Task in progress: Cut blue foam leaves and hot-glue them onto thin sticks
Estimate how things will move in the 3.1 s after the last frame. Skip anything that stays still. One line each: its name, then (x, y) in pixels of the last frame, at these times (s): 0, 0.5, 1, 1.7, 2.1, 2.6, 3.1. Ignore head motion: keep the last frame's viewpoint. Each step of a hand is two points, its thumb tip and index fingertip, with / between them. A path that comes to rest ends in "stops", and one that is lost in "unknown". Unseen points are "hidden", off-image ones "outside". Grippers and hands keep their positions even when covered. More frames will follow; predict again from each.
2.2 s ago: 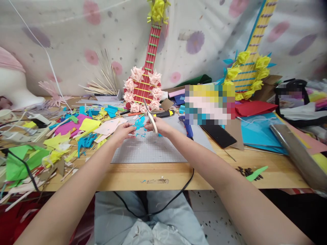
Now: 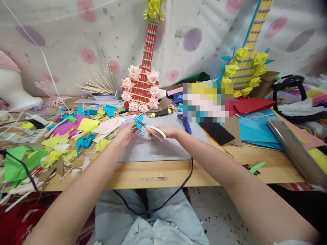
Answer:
white-handled scissors: (150, 129) (149, 129) (151, 128) (152, 129) (152, 120) (145, 120) (148, 123)
small blue foam leaf piece: (139, 125) (139, 125) (138, 126) (138, 127) (139, 130) (135, 131) (132, 128)
left hand: (138, 124)/(137, 124) (137, 125)/(137, 124) (136, 124)/(137, 124) (137, 125)/(137, 125) (140, 126)/(136, 126) (139, 129)/(134, 128) (133, 125)/(127, 125)
right hand: (145, 129)/(149, 138) (144, 131)/(149, 138) (146, 130)/(151, 137) (149, 134)/(155, 136) (145, 126)/(150, 126) (139, 126)/(143, 121) (140, 128)/(146, 126)

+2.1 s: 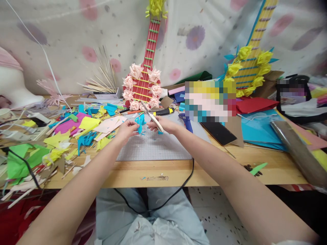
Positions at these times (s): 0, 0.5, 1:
white-handled scissors: (153, 119) (146, 119) (149, 122)
small blue foam leaf piece: (140, 129) (136, 130) (134, 127)
left hand: (141, 125)/(137, 125) (140, 128)/(135, 126) (134, 124)/(128, 124)
right hand: (146, 125)/(151, 125) (140, 125)/(144, 120) (142, 127)/(147, 125)

